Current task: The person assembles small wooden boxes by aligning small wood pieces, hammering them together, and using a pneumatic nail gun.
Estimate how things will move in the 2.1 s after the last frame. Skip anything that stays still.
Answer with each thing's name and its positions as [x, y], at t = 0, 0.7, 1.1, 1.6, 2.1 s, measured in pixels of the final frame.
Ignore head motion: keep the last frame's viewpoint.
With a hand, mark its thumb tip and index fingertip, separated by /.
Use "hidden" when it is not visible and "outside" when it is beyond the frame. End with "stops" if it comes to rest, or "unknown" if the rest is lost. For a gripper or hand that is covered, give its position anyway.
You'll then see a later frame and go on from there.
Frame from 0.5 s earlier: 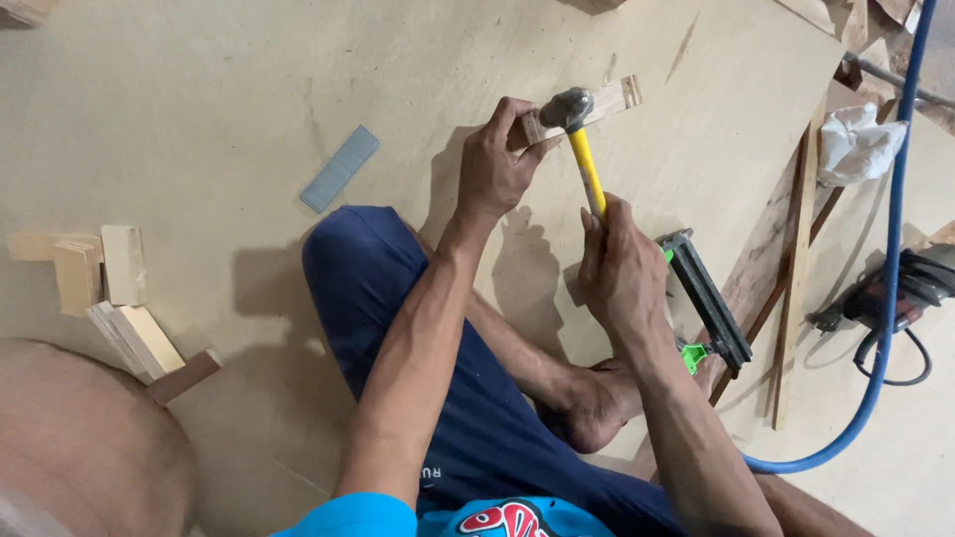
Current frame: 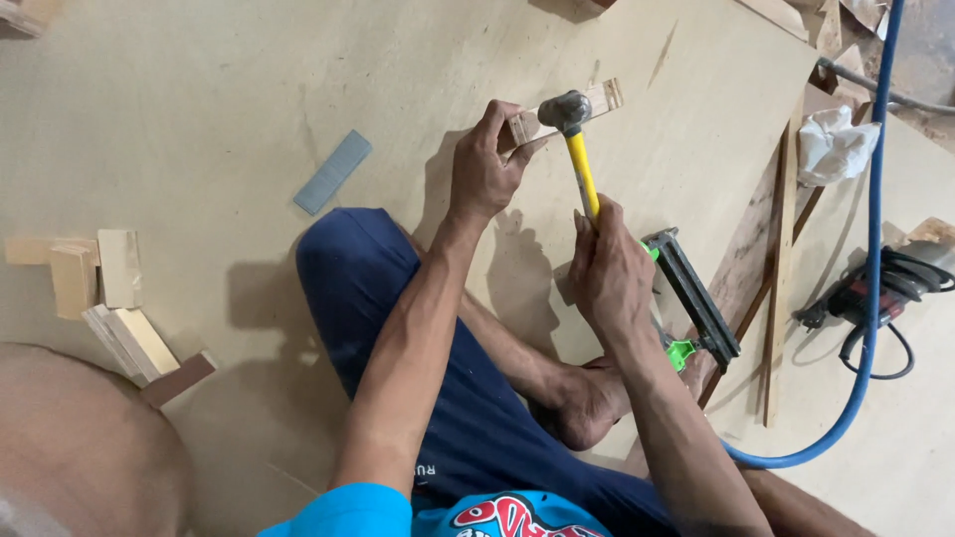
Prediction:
small rectangular wooden box frame: [564, 113] [399, 102] outside outside outside
yellow-handled hammer: [580, 163] [629, 210] [597, 204] [597, 203] [570, 208]
left hand: [547, 141]/[524, 115] [377, 110]/[364, 107] outside outside outside
right hand: [577, 220]/[589, 209] [621, 235]/[612, 236] [594, 234]/[602, 253] [595, 236]/[603, 241] [572, 246]/[580, 232]

